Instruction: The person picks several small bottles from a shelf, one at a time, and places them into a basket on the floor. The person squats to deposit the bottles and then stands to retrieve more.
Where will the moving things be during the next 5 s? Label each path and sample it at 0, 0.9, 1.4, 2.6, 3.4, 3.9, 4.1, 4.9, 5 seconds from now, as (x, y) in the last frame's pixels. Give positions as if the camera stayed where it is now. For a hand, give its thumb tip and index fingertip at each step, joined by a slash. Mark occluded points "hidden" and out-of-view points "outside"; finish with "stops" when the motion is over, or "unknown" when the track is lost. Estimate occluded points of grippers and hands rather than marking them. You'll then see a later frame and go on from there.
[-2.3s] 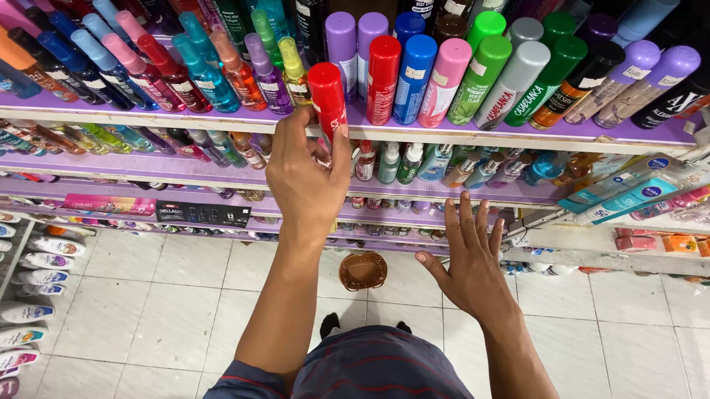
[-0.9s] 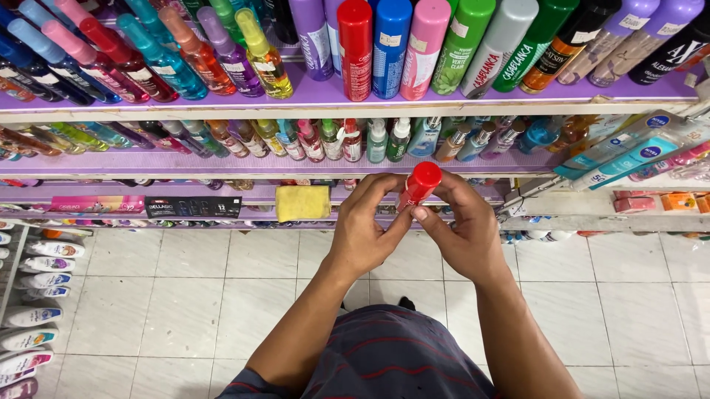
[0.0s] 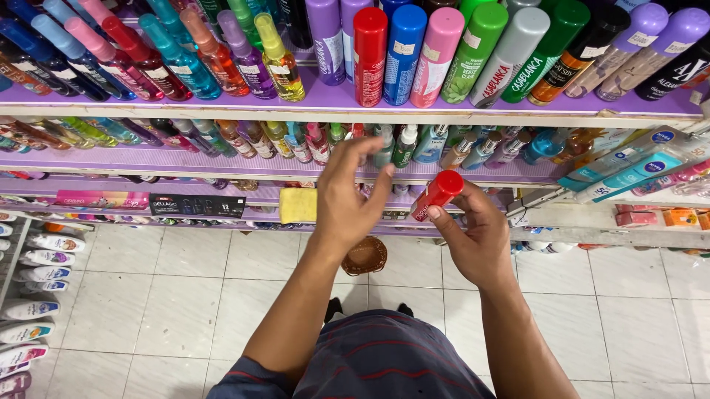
red spray can: (437, 195) (441, 201) (441, 200) (412, 234) (414, 251) (398, 232) (389, 232) (371, 239) (370, 239)
red spray can: (369, 58) (366, 56) (362, 63) (341, 223) (350, 246) (352, 228) (352, 226) (353, 237) (354, 238)
left hand: (386, 165)/(382, 138) (378, 85)/(349, 53) (373, 93)/(345, 64) (350, 240)/(338, 214) (359, 255)/(348, 238) (357, 235)/(349, 221) (357, 233)/(351, 219) (358, 244)/(352, 233) (358, 245)/(352, 235)
right hand: (426, 211)/(434, 180) (433, 220)/(441, 192) (433, 220)/(441, 192) (394, 246)/(410, 219) (400, 264)/(413, 242) (390, 239)/(398, 224) (384, 237)/(390, 225) (369, 244)/(371, 235) (367, 245)/(369, 235)

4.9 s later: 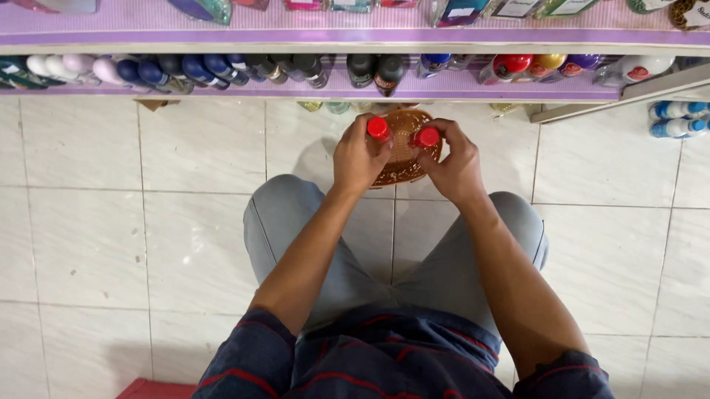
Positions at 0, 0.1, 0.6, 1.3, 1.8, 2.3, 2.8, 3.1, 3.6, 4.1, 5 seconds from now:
red spray can: (425, 139) (414, 138) (413, 150) (419, 165) (417, 166) (412, 172) (412, 176) (413, 179) (420, 178) (419, 182) (415, 170)
red spray can: (378, 130) (376, 134) (385, 154) (402, 165) (406, 170) (403, 173) (404, 187) (402, 182) (408, 176) (401, 176) (402, 169)
left hand: (390, 146)/(374, 120) (387, 147)/(375, 124) (389, 161)/(380, 142) (395, 166)/(390, 149) (394, 163)/(390, 149) (390, 172)/(388, 157) (397, 168)/(392, 152) (397, 164)/(391, 151) (407, 162)/(395, 154) (404, 172)/(395, 162) (400, 169)/(400, 160)
right hand: (418, 150)/(427, 127) (411, 149)/(418, 126) (415, 158)/(418, 138) (411, 171)/(417, 149) (418, 162)/(416, 148) (415, 163)/(416, 154) (424, 159)/(416, 149) (426, 161)/(418, 153) (417, 158)/(419, 150) (415, 160)/(423, 128) (417, 151)/(416, 144)

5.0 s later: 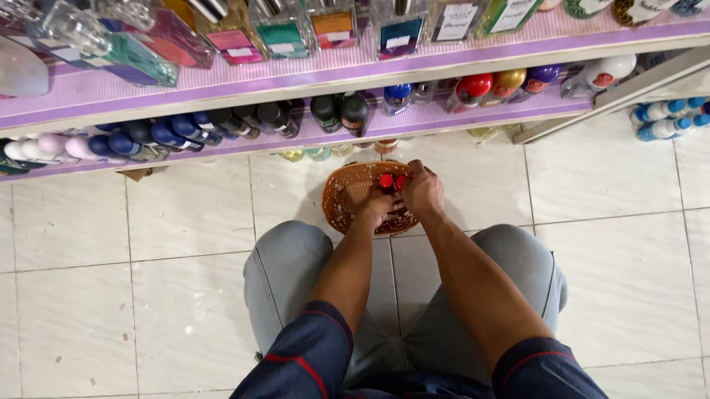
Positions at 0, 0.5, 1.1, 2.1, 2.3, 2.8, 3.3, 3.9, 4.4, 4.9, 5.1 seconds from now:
red spray can: (401, 183) (398, 185) (419, 193) stops
left hand: (395, 199)/(394, 191) (395, 202)/(386, 194) (382, 225)/(355, 202) unknown
right hand: (409, 178)/(407, 171) (406, 182)/(407, 172) (401, 210)/(428, 180) unknown

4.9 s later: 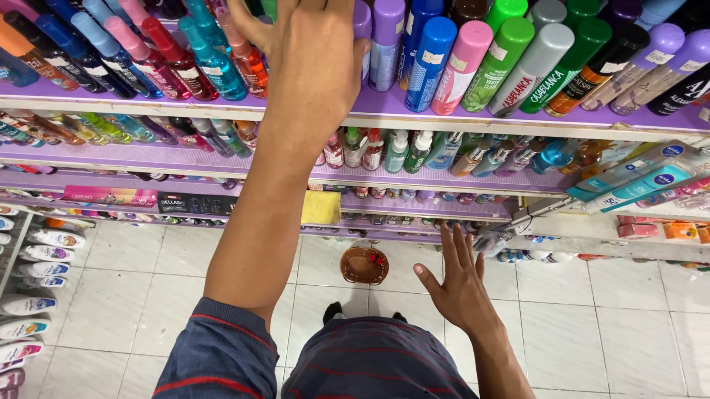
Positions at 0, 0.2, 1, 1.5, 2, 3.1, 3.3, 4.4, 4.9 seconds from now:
purple spray can: (362, 39) (356, 38) (406, 184) (415, 232) (430, 250) (434, 259) (437, 259) (447, 263) (440, 262)
purple spray can: (385, 44) (385, 44) (385, 44) (385, 44) (385, 44) (385, 44) (385, 44) (380, 37) (368, 80)
left hand: (362, 38)/outside (358, 39)/outside (411, 199)/(411, 152) (419, 246)/(425, 212) (431, 263)/(441, 231) (389, 148)/(383, 113) (384, 114)/(377, 77) (384, 57)/(361, 19) (381, 101)/(348, 65)
right hand: (415, 268)/(442, 226) (414, 269)/(441, 227) (416, 266)/(440, 223) (415, 269)/(429, 227) (423, 272)/(433, 240) (421, 273)/(433, 251) (423, 273)/(437, 251) (435, 276)/(449, 250) (428, 276)/(441, 252)

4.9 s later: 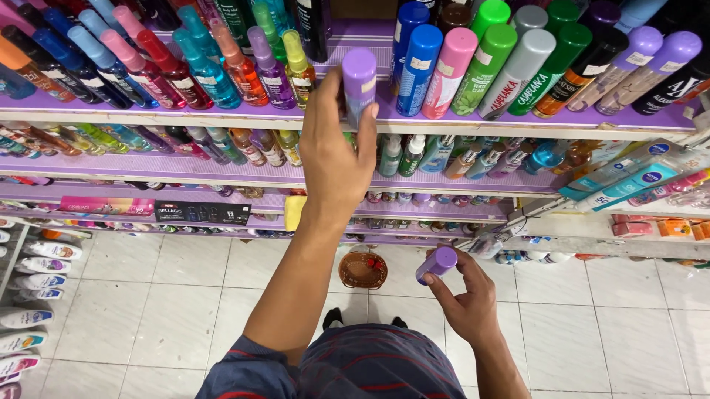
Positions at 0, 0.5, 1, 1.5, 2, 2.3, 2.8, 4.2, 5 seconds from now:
purple spray can: (436, 265) (423, 265) (406, 263) (384, 273) (417, 273) (425, 272) (397, 261) (372, 268) (369, 272)
purple spray can: (359, 86) (333, 190) (329, 258) (319, 251) (356, 272) (371, 264) (360, 255) (362, 267) (364, 273)
left hand: (373, 106)/(340, 73) (348, 208)/(329, 177) (338, 272)/(331, 248) (327, 266)/(321, 240) (360, 286)/(353, 263) (373, 276)/(365, 258) (363, 264)/(356, 250) (362, 274)/(361, 265) (364, 278)/(361, 270)
right hand: (424, 279)/(437, 255) (412, 277)/(425, 253) (393, 276)/(408, 253) (373, 285)/(386, 265) (407, 286)/(416, 265) (419, 282)/(424, 263) (392, 266)/(396, 252) (372, 275)/(372, 265) (374, 267)/(370, 263)

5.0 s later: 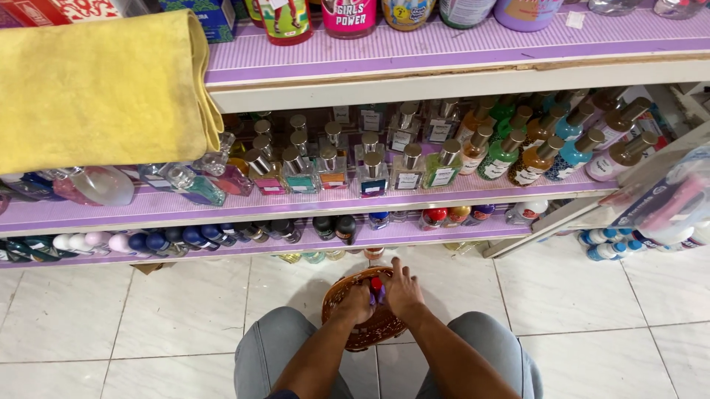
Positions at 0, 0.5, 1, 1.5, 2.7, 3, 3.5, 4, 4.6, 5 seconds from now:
purple spray can: (382, 295) hidden hidden hidden (396, 315) (396, 315) (396, 315) (396, 315) (396, 315) hidden
purple spray can: (373, 298) (376, 299) (378, 304) (380, 309) (380, 306) (377, 313) (379, 311) (381, 313) (383, 312) hidden
left hand: (373, 307)/(367, 294) (378, 307)/(370, 286) (387, 304)/(368, 294) (384, 299)/(383, 310) (383, 297)/(381, 303) (379, 307)/(372, 302) (378, 315)/(369, 305) (386, 319)/(371, 302) (386, 320)/(369, 304) (371, 292)/(356, 280)
right hand: (391, 285)/(383, 279) (392, 292)/(395, 291) (397, 292)/(397, 276) (390, 309)/(399, 284) (389, 293)/(386, 294) (394, 287)/(391, 282) (395, 286)/(387, 281) (397, 289)/(390, 285) (389, 291)/(393, 285) (383, 295)/(398, 269)

